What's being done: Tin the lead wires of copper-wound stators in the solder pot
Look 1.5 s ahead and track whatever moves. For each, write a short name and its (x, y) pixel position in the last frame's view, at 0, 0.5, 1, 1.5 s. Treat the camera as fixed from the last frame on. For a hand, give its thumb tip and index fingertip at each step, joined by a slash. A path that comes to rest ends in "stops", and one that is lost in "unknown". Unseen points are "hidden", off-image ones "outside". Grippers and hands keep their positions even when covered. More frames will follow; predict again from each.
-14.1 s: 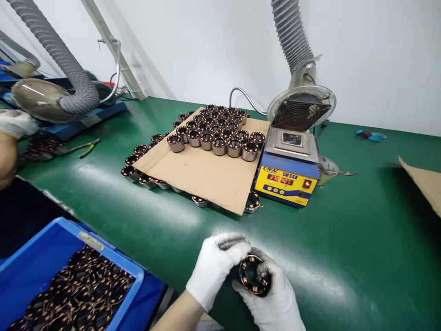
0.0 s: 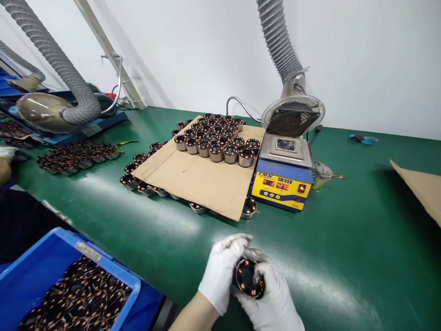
left hand: (244, 235)/(246, 235) (251, 254)/(244, 253) (243, 259)/(247, 266) (247, 252)/(246, 249)
right hand: (236, 281)/(249, 274) (237, 283)/(250, 275) (235, 285)/(250, 256) (238, 283)/(255, 243)

